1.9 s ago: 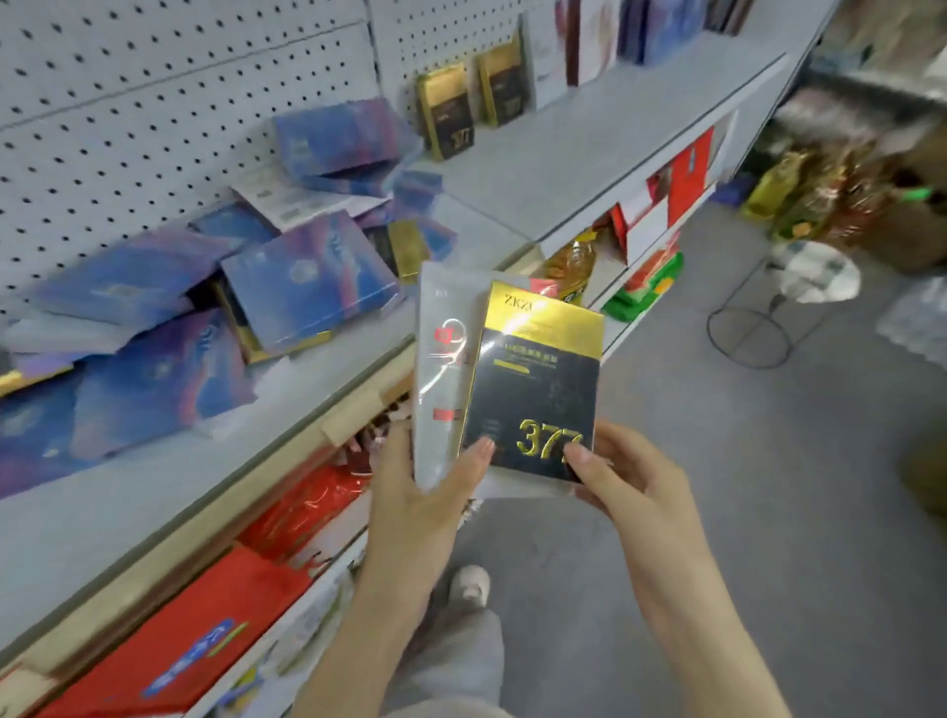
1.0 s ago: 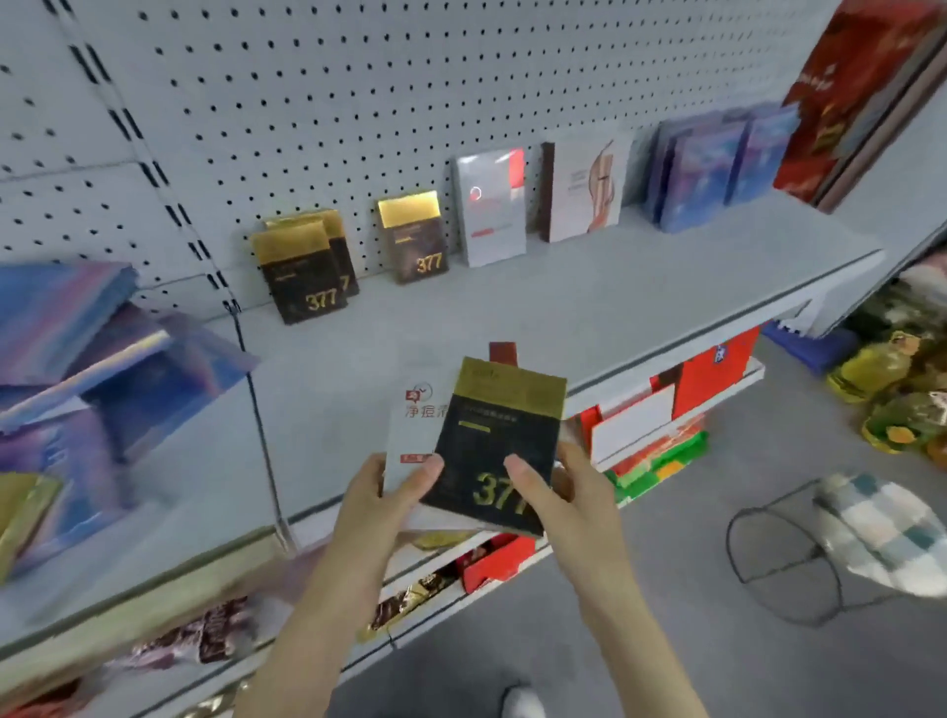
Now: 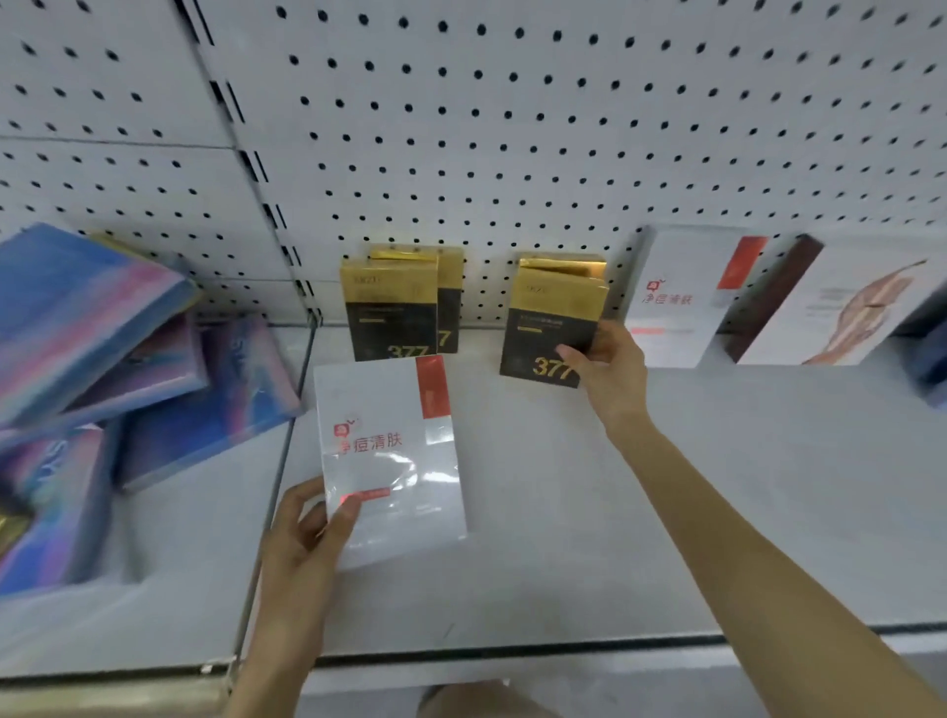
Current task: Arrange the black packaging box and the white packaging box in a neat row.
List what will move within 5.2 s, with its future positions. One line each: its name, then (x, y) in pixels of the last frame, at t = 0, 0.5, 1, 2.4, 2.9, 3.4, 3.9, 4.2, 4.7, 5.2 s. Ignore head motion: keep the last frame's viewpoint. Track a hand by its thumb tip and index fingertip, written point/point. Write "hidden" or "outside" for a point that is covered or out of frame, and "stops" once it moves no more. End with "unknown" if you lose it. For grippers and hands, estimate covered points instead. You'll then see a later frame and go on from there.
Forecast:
white box with red corner: (391, 456) (412, 452) (647, 392) (699, 305) stops
left hand: (356, 500)/(348, 478) (380, 493)/(368, 470) (606, 423)/(599, 404) (589, 717)/(552, 667) outside outside outside outside outside outside
right hand: (561, 345)/(580, 327) (564, 334)/(585, 339) (678, 423)/(686, 404) (642, 590)/(649, 534) outside outside outside outside outside outside

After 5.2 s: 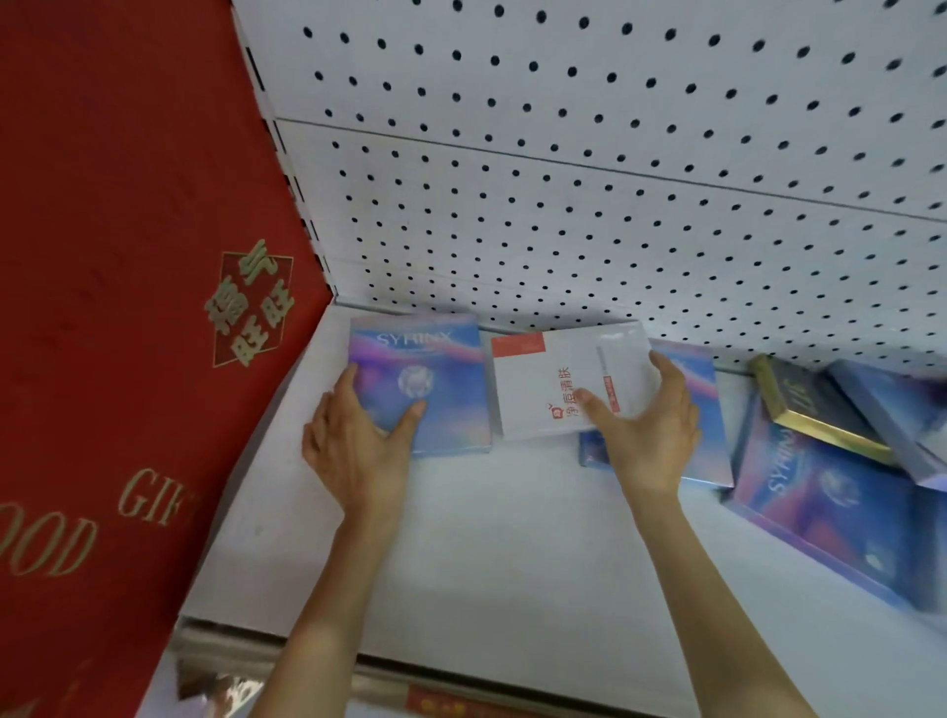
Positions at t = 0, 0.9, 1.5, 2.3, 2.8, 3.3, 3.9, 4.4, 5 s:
white box with red corner: (574, 380) (660, 450) outside outside outside outside outside outside outside
blue holographic SYRINX box: (419, 383) (494, 432) outside outside outside outside outside outside outside
left hand: (419, 402)/(347, 369) (438, 456)/(435, 453) outside outside outside outside outside outside outside
right hand: (580, 390)/(654, 356) (734, 487)/(734, 463) outside outside outside outside outside outside outside

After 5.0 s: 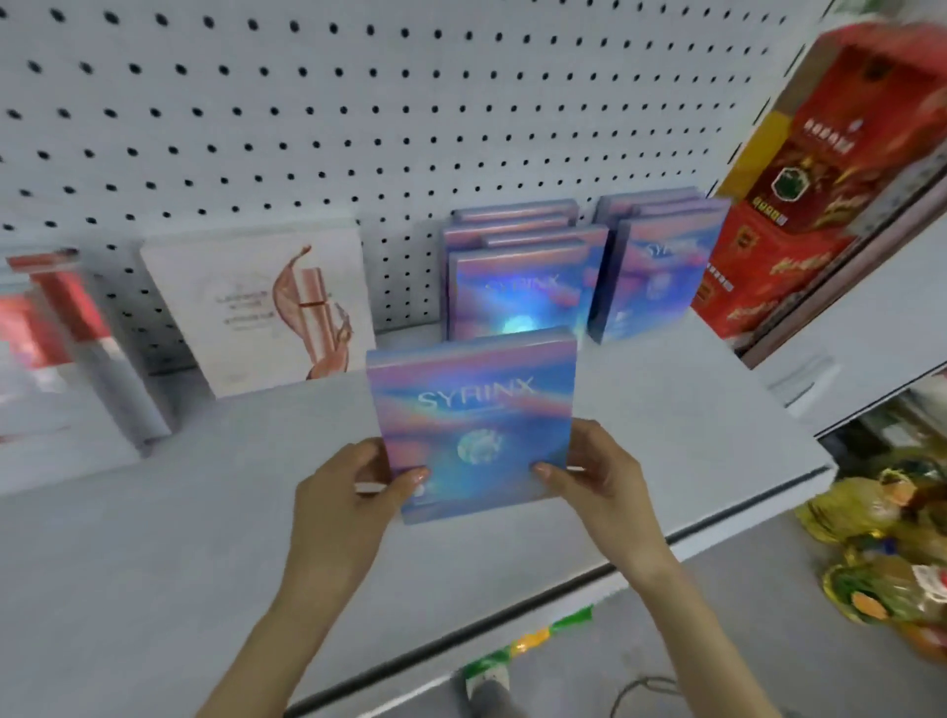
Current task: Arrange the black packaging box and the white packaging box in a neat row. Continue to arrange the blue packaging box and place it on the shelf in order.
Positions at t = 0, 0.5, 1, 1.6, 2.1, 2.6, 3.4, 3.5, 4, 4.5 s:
blue holographic SYRINX box: (475, 429) (593, 310) (585, 309) (362, 624) hidden hidden hidden hidden hidden hidden
left hand: (419, 475)/(412, 464) (518, 359)/(491, 343) (511, 368)/(474, 353) outside unknown
right hand: (537, 466)/(543, 432) (593, 368)/(599, 342) (586, 362)/(606, 334) outside unknown

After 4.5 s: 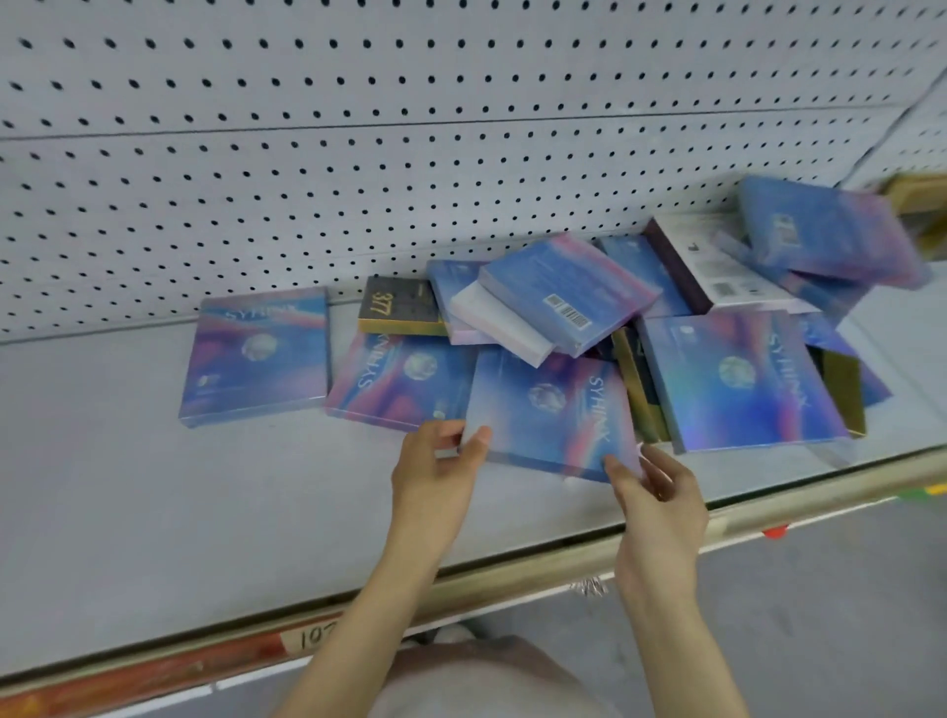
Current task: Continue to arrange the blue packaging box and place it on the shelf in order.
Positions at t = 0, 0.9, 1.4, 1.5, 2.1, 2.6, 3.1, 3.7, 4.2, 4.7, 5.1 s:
blue holographic SYRINX box: (550, 410) (356, 492) (133, 525) (56, 544) (34, 451) (85, 470) (835, 590) outside outside outside outside
blue holographic SYRINX box: (257, 354) (257, 354) (257, 354) (257, 354) (201, 391) (309, 473) outside outside outside outside outside
left hand: (484, 424)/(474, 428) (282, 479)/(284, 459) (100, 559)/(97, 551) (25, 576)/(25, 580) outside (45, 501)/(58, 481) (800, 584)/(784, 566) outside outside outside outside
right hand: (611, 453)/(646, 443) (423, 516)/(419, 489) (251, 378)/(260, 380) (252, 356)/(281, 338) (213, 394)/(260, 335) (356, 487)/(361, 453) outside outside outside outside outside

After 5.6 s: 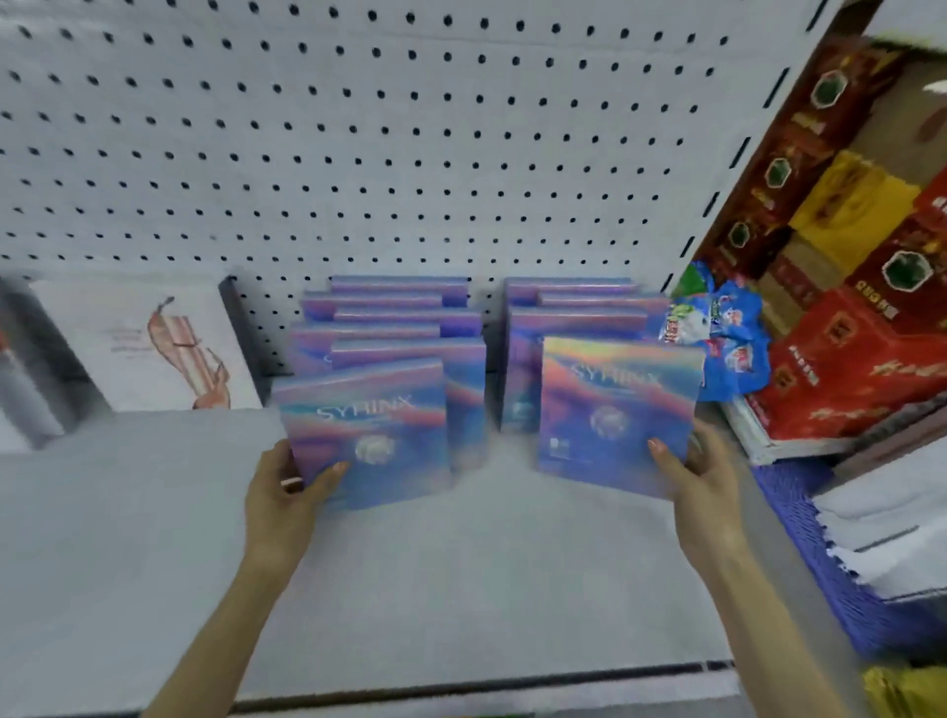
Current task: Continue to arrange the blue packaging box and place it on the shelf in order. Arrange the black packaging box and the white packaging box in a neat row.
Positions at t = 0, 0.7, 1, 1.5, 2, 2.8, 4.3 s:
blue holographic SYRINX box: (616, 416) (605, 386) (562, 416) hidden hidden hidden hidden
left hand: (346, 467)/(322, 451) (332, 461)/(281, 437) (128, 620)/(118, 588) unknown
right hand: (644, 445)/(660, 420) (637, 414)/(666, 403) (473, 510)/(492, 481) outside outside outside outside

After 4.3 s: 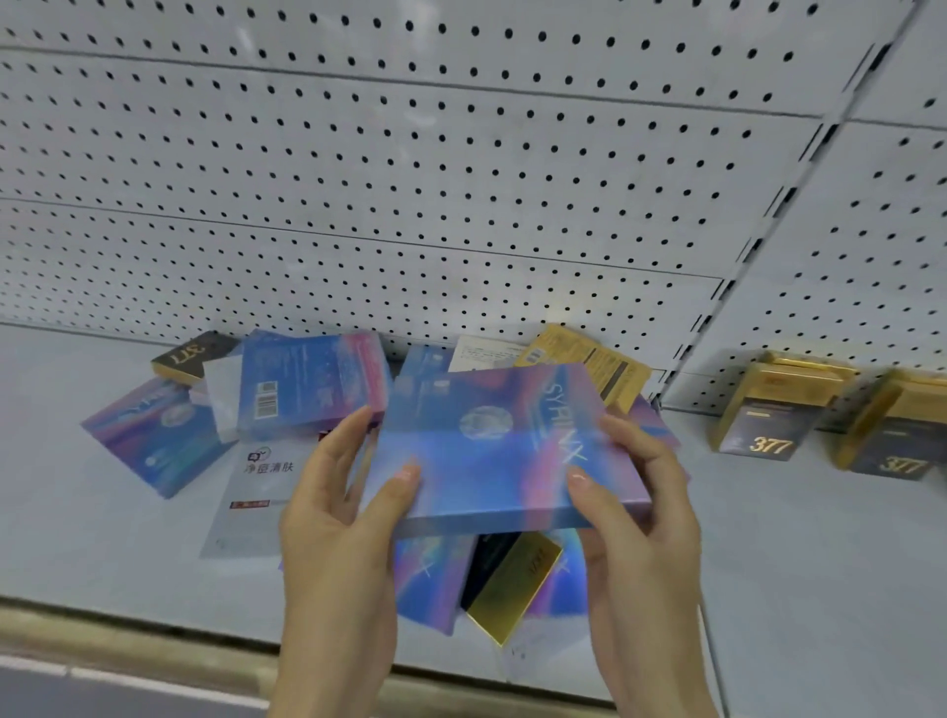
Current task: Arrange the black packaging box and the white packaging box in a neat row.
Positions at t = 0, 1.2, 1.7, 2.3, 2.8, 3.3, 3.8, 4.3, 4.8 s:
blue holographic SYRINX box: (503, 447) (363, 495) (412, 448) (537, 458) (847, 708) (808, 632) (751, 574) (811, 563) outside
black and gold 377 box: (589, 364) (566, 367) (567, 418) (611, 566) outside outside (813, 429) stops
left hand: (412, 469)/(383, 407) (332, 506)/(335, 478) (374, 440)/(371, 428) (544, 558)/(510, 506) outside (822, 652)/(766, 620) (737, 585)/(705, 560) (794, 559)/(765, 541) outside
right hand: (562, 472)/(595, 420) (563, 413)/(584, 347) (623, 405)/(566, 422) (722, 476)/(638, 530) outside outside (844, 421)/(848, 401) (914, 412)/(903, 396) outside

